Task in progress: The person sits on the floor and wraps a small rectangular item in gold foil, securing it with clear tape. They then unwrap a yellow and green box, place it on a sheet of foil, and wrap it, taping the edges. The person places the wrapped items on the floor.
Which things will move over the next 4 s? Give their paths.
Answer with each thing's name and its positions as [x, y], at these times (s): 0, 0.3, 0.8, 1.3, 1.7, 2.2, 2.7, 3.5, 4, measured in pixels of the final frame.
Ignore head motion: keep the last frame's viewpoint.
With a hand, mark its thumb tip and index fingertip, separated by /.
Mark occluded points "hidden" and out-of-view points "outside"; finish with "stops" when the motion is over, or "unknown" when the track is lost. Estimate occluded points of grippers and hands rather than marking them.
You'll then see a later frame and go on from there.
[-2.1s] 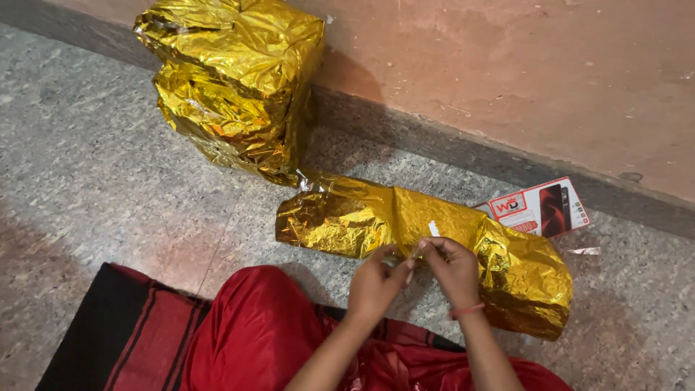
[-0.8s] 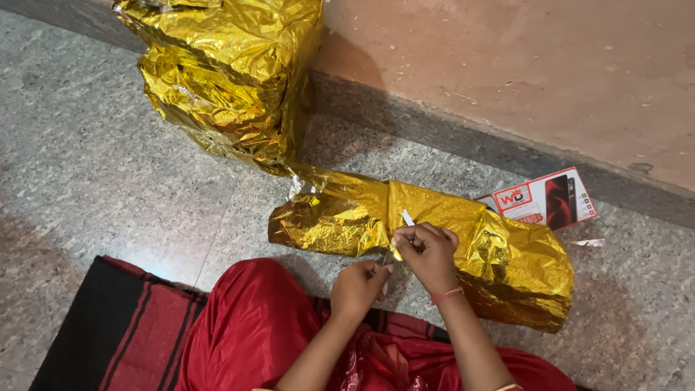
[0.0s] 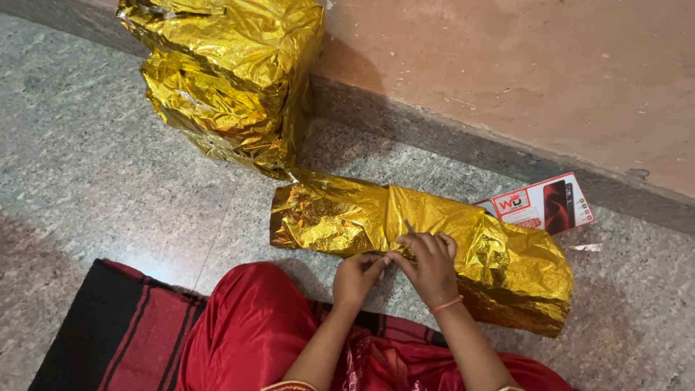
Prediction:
box wrapped in loose gold foil: [432, 228] [436, 226] [435, 227] [436, 226] [433, 224] [436, 224] [436, 211] stops
left hand: [389, 260]/[384, 265] [386, 263]/[380, 257] [384, 255]/[383, 255] [383, 259]/[382, 257] [383, 262]/[382, 261] [379, 259]/[382, 261] [361, 268]/[359, 265] [391, 271]/[392, 267] [398, 280]/[398, 273]
right hand: [389, 255]/[401, 240] [391, 249]/[406, 234] [398, 274]/[396, 264] [390, 264]/[394, 260] [391, 261]/[394, 260] [392, 261]/[395, 260] [385, 277]/[386, 268] [402, 290]/[404, 276] [403, 277]/[400, 271]

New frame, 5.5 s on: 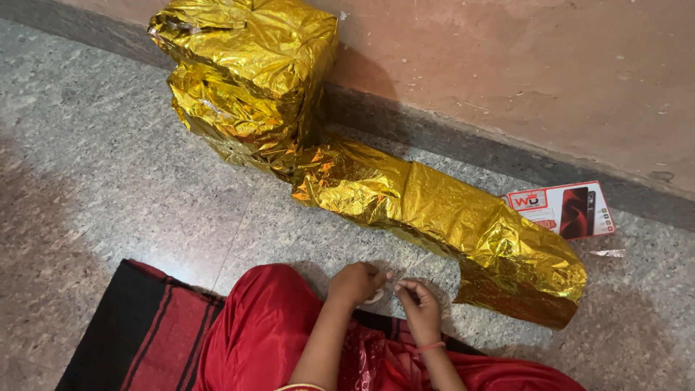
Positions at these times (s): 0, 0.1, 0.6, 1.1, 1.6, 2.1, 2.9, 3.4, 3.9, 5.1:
box wrapped in loose gold foil: [447, 212] [447, 212] [447, 212] [447, 212] [447, 212] [443, 201] [457, 203] [410, 180] [464, 186] [453, 199]
left hand: [391, 278]/[380, 283] [391, 291]/[384, 286] [385, 294]/[379, 286] [387, 292]/[382, 283] [504, 205]/[502, 199] [513, 185]/[512, 179] [430, 208]/[420, 198] [371, 217]/[365, 207] [441, 230]/[415, 184] [437, 174]/[439, 167]
right hand: [398, 287]/[396, 284] [400, 288]/[397, 285] [396, 289]/[395, 285] [399, 288]/[397, 283] [526, 204]/[522, 202] [528, 190]/[532, 197] [503, 198]/[519, 186] [428, 237]/[452, 147] [452, 256]/[452, 205] [484, 213]/[493, 188]

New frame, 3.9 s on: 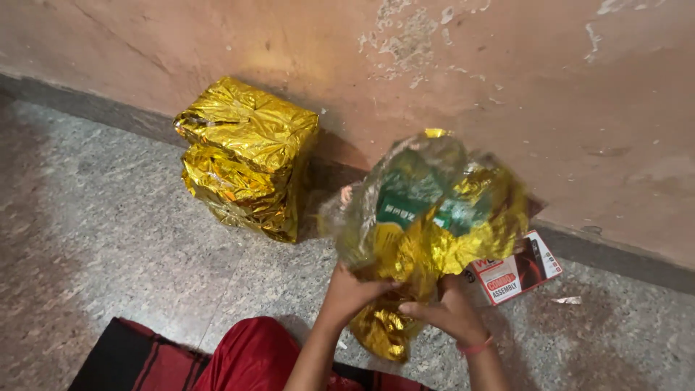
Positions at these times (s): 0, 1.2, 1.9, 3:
box wrapped in loose gold foil: [415, 248] [407, 259] [393, 259] [397, 255]
left hand: [392, 286]/[374, 246] [386, 238]/[388, 233] [389, 284]/[338, 217] [395, 248]/[379, 233]
right hand: [402, 309]/[408, 264] [433, 271]/[442, 249] [411, 270]/[429, 245] [399, 263]/[429, 250]

